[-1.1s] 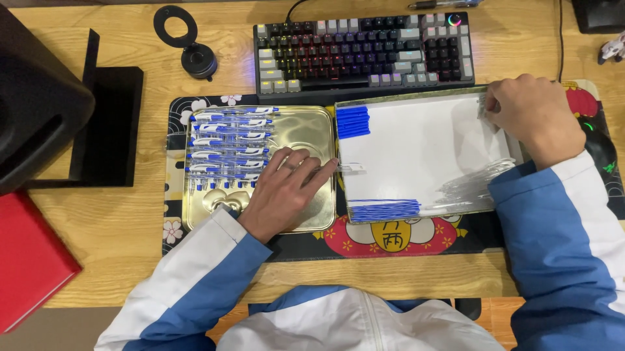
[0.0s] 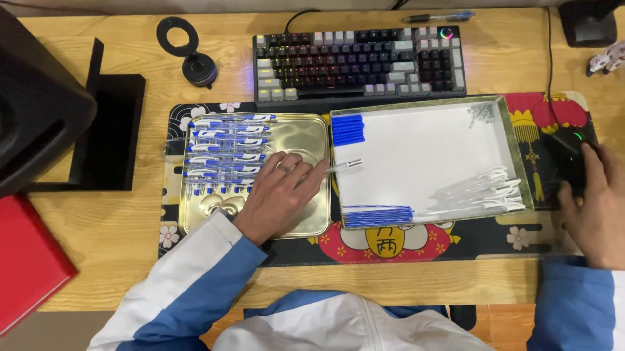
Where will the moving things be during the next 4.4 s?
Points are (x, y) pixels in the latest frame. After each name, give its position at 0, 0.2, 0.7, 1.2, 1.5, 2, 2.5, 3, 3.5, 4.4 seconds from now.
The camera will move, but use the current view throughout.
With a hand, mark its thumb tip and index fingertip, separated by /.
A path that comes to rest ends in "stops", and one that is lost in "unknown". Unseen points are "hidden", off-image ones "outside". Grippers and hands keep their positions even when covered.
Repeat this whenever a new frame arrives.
clear pen barrel with white clip: (341, 167) (342, 167) (355, 182) (365, 206) (371, 200) (458, 170) (469, 176) (471, 177) (472, 179) (467, 175)
left hand: (317, 171)/(325, 161) (320, 173)/(326, 163) (339, 192)/(343, 174) (350, 213)/(358, 195) (357, 212)/(360, 191) (345, 201)/(349, 181) (345, 201)/(348, 182) (345, 200)/(349, 181) (344, 199)/(348, 181) (331, 184)/(335, 166)
right hand: (569, 185)/(587, 145) (573, 179)/(588, 142) (525, 157)/(525, 136) (372, 214)/(367, 201) (382, 211)/(376, 198) (469, 173)/(463, 166) (474, 178)/(468, 171) (474, 180)/(470, 174) (475, 182)/(468, 174) (475, 167)/(472, 163)

